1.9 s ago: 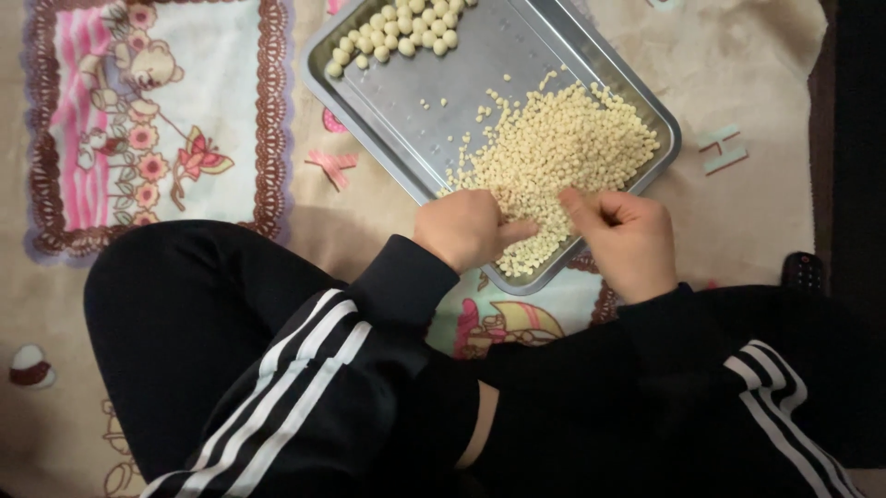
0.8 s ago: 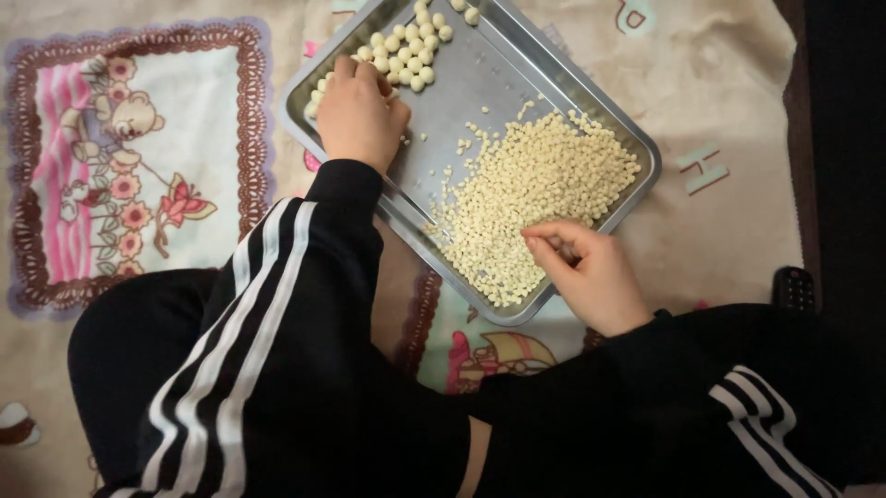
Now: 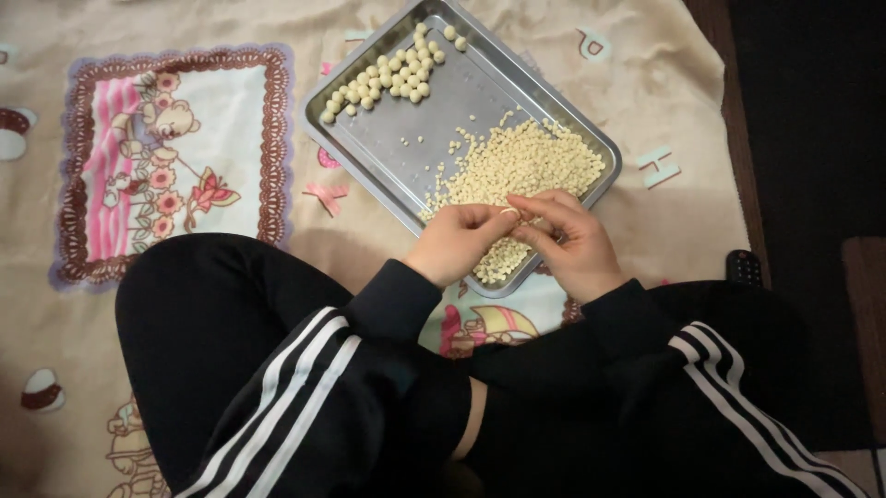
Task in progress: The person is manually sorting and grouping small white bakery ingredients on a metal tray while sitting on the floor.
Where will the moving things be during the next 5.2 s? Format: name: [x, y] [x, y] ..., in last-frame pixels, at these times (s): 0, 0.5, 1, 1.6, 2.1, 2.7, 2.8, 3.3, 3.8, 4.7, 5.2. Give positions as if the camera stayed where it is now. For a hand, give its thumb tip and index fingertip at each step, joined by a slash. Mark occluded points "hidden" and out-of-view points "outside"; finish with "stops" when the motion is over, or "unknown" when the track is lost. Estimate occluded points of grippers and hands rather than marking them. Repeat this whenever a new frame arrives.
left hand: [512, 219]/[512, 224] [515, 220]/[517, 227] [518, 224]/[518, 230] [507, 203]/[506, 223] [500, 200]/[503, 225] [517, 218]/[514, 233] [517, 219]/[514, 231] [504, 207]/[502, 220] [503, 204]/[502, 218] [517, 226]/[516, 233] [503, 204]/[491, 198]
right hand: [512, 235]/[508, 202] [513, 229]/[515, 209] [525, 218]/[522, 216] [523, 216]/[527, 219] [514, 228]/[519, 209] [519, 221]/[518, 213] [522, 217]/[520, 214] [538, 206]/[543, 240] [524, 216]/[524, 213] [528, 214]/[524, 218] [538, 208]/[553, 254]

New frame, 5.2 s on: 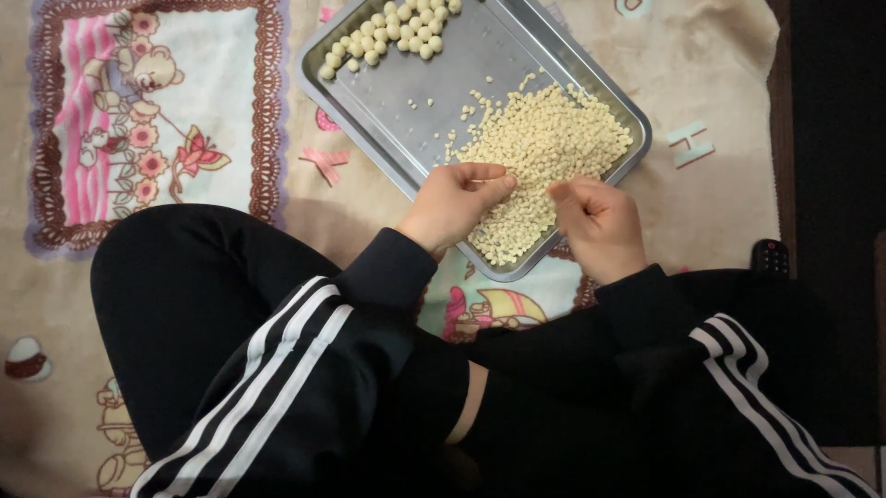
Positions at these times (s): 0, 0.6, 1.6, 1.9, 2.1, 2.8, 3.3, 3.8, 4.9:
small white dough ball: [509, 174] [511, 186] [528, 193] [531, 198] [529, 195] [521, 185] [530, 194] hidden [529, 190]
left hand: [511, 182]/[499, 175] [516, 193]/[510, 193] [526, 193]/[523, 205] [530, 202]/[529, 210] [524, 190]/[521, 196] [520, 192]/[520, 201] [527, 198]/[523, 209] [520, 191]/[514, 195] [530, 195]/[523, 209]
right hand: [549, 187]/[562, 237] [541, 188]/[540, 203] [533, 198]/[532, 191] [543, 191]/[538, 198] [556, 180]/[552, 210] [523, 203]/[521, 185] [531, 199]/[531, 191] [551, 183]/[551, 222] [527, 202]/[529, 188]

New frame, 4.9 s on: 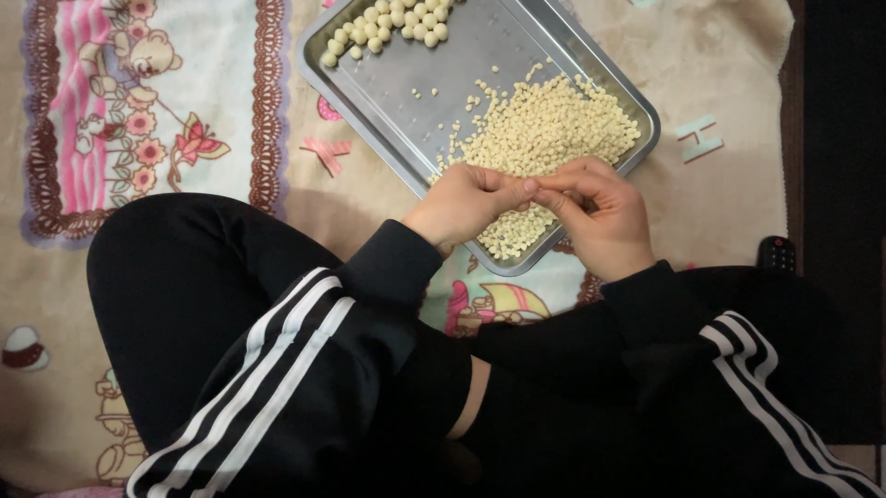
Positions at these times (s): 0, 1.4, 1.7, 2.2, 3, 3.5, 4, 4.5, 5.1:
left hand: [536, 187]/[528, 201] [530, 185]/[526, 194] [532, 192]/[524, 196] [506, 161]/[503, 177] [524, 184]/[524, 192] [534, 189]/[528, 199] [510, 156]/[510, 179] [523, 170]/[523, 177] [527, 179]/[527, 194]
right hand: [533, 194]/[535, 180] [529, 196]/[533, 174] [531, 192]/[533, 181] [523, 207]/[535, 233] [526, 202]/[529, 175] [538, 184]/[539, 182] [541, 181]/[544, 215] [533, 190]/[532, 183] [524, 193]/[531, 174]

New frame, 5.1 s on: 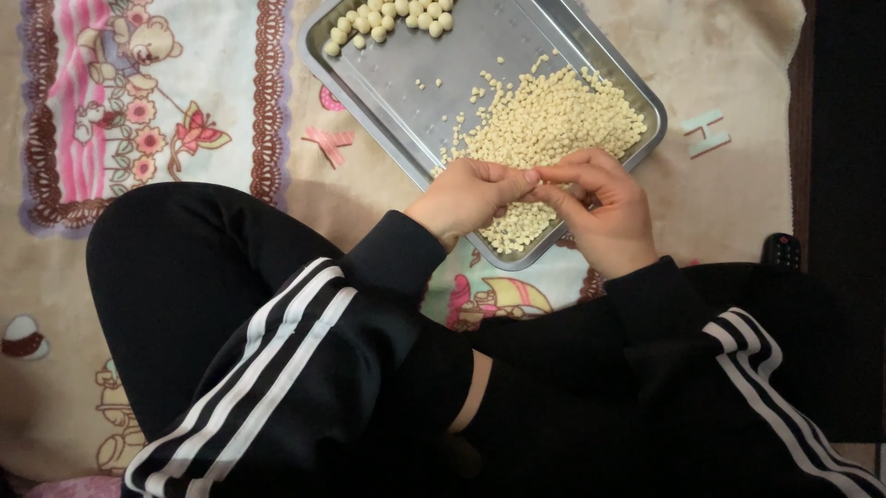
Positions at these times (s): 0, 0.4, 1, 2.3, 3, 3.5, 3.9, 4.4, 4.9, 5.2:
small white dough ball: hidden hidden hidden hidden hidden hidden [484, 119] [542, 156] [534, 158] [542, 157]
small white dough ball: hidden hidden hidden hidden hidden hidden [481, 149] [537, 168] [516, 169] hidden
left hand: [535, 176]/[535, 191] [533, 178]/[527, 192] [521, 190]/[499, 218] [353, 6]/outside [330, 2]/[329, 6] [341, 26]/[342, 27] [475, 137]/[478, 128] [527, 160]/[535, 156] [528, 146]/[533, 159] [537, 143]/[535, 166]
right hand: [532, 190]/[539, 171] [560, 169]/[556, 180] [525, 216]/[532, 220] [528, 192]/[523, 179] [528, 193]/[521, 183] [524, 194]/[517, 186] [549, 162]/[535, 153] [541, 179]/[542, 143] [539, 176]/[538, 146] [543, 163]/[547, 147]

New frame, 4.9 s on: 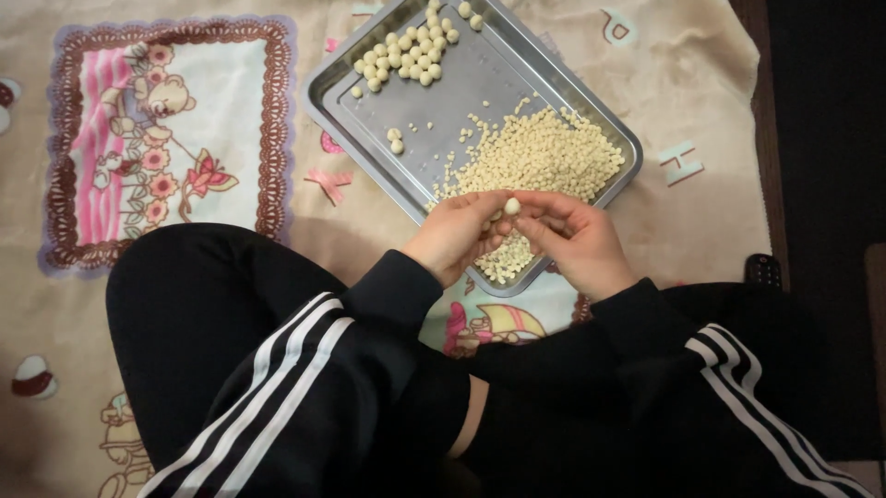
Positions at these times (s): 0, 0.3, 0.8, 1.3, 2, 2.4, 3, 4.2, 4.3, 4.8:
left hand: [505, 195]/[512, 205] [513, 193]/[514, 212] [523, 209]/[520, 224] [491, 182]/[495, 201] [506, 198]/[504, 199] [511, 197]/[510, 211] [524, 209]/[515, 230] [505, 189]/[500, 200] [507, 192]/[503, 203] [515, 202]/[512, 216]
right hand: [517, 224]/[515, 195] [521, 211]/[523, 196] [529, 212]/[528, 207] [540, 205]/[534, 239] [510, 237]/[525, 269] [516, 230]/[523, 207] [523, 216]/[525, 213] [516, 226]/[521, 237] [507, 233]/[514, 227] [515, 214]/[515, 197]

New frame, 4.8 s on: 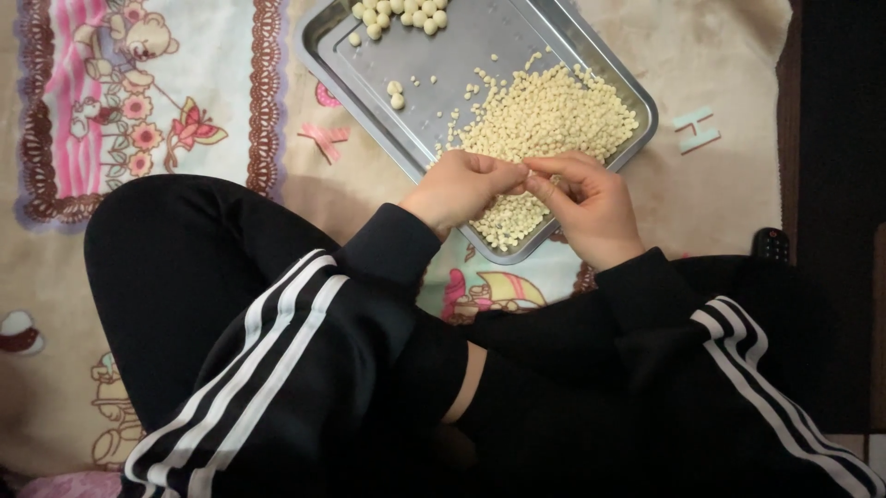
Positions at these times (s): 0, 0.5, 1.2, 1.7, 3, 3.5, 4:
right hand: [524, 184]/[525, 165] [564, 157]/[550, 189] [528, 184]/[526, 166] [554, 170]/[541, 183] [545, 172]/[541, 216] [512, 216]/[524, 208] [527, 196]/[535, 163]

